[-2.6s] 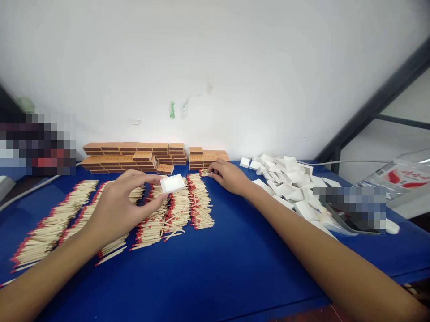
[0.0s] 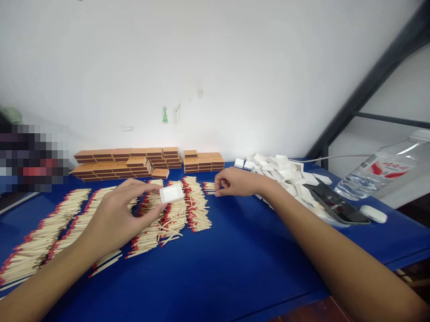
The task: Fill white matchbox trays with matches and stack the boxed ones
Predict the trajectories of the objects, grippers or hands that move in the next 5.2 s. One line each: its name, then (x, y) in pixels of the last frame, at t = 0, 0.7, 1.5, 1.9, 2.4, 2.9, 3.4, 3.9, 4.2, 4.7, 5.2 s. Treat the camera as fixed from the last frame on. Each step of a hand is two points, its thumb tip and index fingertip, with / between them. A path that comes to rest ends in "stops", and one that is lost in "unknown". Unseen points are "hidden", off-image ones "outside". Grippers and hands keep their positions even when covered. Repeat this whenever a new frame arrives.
white matchbox tray: (171, 192) (177, 200) (173, 195) (173, 195) (174, 195) (178, 200) (177, 203) (175, 198) stops
red-tipped match: (211, 193) (180, 201) hidden hidden hidden hidden hidden hidden hidden hidden hidden
red-tipped match: hidden hidden hidden hidden (210, 190) (187, 194) (179, 206) hidden hidden hidden hidden
left hand: (163, 204)/(163, 189) (169, 210)/(171, 194) (165, 205)/(165, 191) (166, 207)/(166, 191) (166, 206)/(166, 191) (170, 210)/(171, 195) (172, 213)/(176, 198) (167, 209)/(168, 193) stops
right hand: (217, 195)/(220, 194) (189, 199)/(193, 202) (217, 187)/(220, 188) (219, 192)/(219, 195) (218, 191)/(219, 193) (194, 194)/(197, 196) (187, 203)/(190, 207) (218, 186)/(218, 188) (217, 190)/(220, 194) (217, 190)/(219, 192) (214, 188)/(217, 191)

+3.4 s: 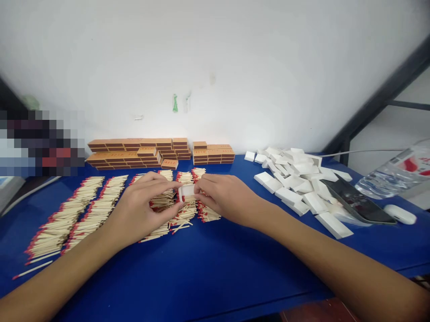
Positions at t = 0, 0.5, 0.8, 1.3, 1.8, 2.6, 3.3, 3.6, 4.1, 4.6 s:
red-tipped match: hidden hidden hidden hidden (219, 182) (208, 175) (191, 195) hidden hidden hidden
left hand: (183, 202)/(187, 187) (178, 198)/(179, 183) (178, 196)/(179, 182) (177, 196)/(177, 183) (178, 196)/(179, 183) (179, 199)/(180, 184) (184, 202)/(187, 187) (180, 200)/(181, 186) stops
right hand: (197, 193)/(200, 197) (228, 178)/(227, 180) (227, 182)/(230, 186) (227, 182)/(229, 184) (224, 180)/(227, 183) (217, 175)/(219, 178) (201, 190)/(202, 194) (228, 173)/(229, 175) (226, 179)/(225, 180) (225, 178)/(226, 181)

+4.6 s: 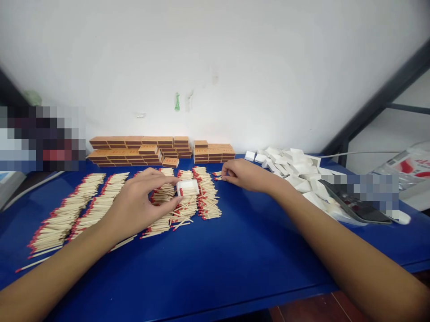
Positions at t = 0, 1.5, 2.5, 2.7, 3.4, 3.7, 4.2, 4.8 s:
red-tipped match: (219, 179) (192, 193) hidden hidden hidden hidden hidden hidden
red-tipped match: hidden hidden hidden (219, 182) (203, 180) (192, 193) hidden hidden
right hand: (225, 178)/(226, 181) (199, 187)/(199, 192) (221, 177)/(221, 179) (225, 180)/(225, 183) (210, 178)/(211, 181) (199, 190)/(199, 192) (223, 171)/(223, 173) (226, 176)/(228, 179)

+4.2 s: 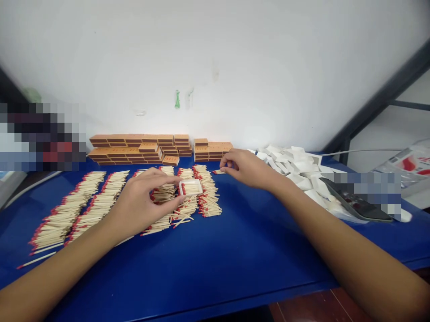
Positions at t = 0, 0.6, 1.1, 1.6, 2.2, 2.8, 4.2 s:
red-tipped match: hidden hidden (219, 174) (211, 172) (193, 195) hidden hidden
right hand: (223, 169)/(222, 171) (225, 174)/(227, 177) (225, 174)/(226, 176) (217, 173)/(220, 175) (200, 197)/(204, 201) (225, 172)/(223, 172) (199, 196)/(201, 199)

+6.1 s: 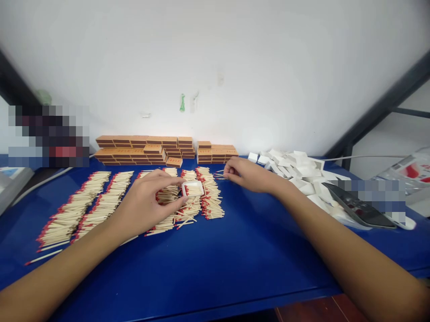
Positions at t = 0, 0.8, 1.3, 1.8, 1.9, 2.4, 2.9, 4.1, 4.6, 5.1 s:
red-tipped match: hidden (220, 180) (220, 181) (197, 192) hidden hidden hidden hidden hidden hidden
red-tipped match: hidden hidden hidden hidden hidden (219, 175) (219, 176) (197, 188) hidden hidden
right hand: (227, 175)/(229, 177) (228, 178)/(229, 181) (227, 181)/(230, 185) (204, 193)/(205, 195) (206, 187)/(208, 190) (223, 173)/(224, 175) (219, 177)/(215, 176) (207, 185)/(209, 189) (202, 194)/(205, 197) (211, 195)/(218, 195)

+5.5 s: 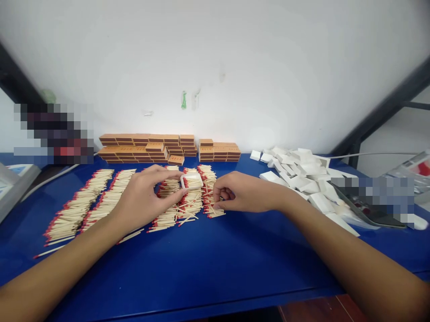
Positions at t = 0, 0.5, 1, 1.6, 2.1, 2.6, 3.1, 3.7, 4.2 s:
white matchbox tray: (191, 182) (197, 188) (199, 194) (194, 184) (195, 185) (198, 191) (200, 197) (195, 185) (195, 186)
red-tipped match: (213, 206) (202, 187) (200, 193) hidden hidden hidden hidden hidden hidden
red-tipped match: hidden hidden hidden hidden (215, 205) (207, 191) (201, 194) hidden hidden
left hand: (186, 191)/(184, 177) (191, 196)/(191, 180) (194, 201)/(196, 185) (187, 191)/(186, 177) (188, 192)/(187, 179) (192, 198)/(193, 184) (195, 203)/(200, 187) (190, 193)/(188, 180) (189, 194)/(188, 180)
right hand: (219, 206)/(222, 208) (210, 188)/(214, 189) (204, 191)/(208, 192) (221, 213)/(222, 213) (223, 206)/(227, 206) (215, 192)/(221, 191) (207, 194)/(211, 195) (218, 199)/(224, 198) (225, 203)/(226, 204)

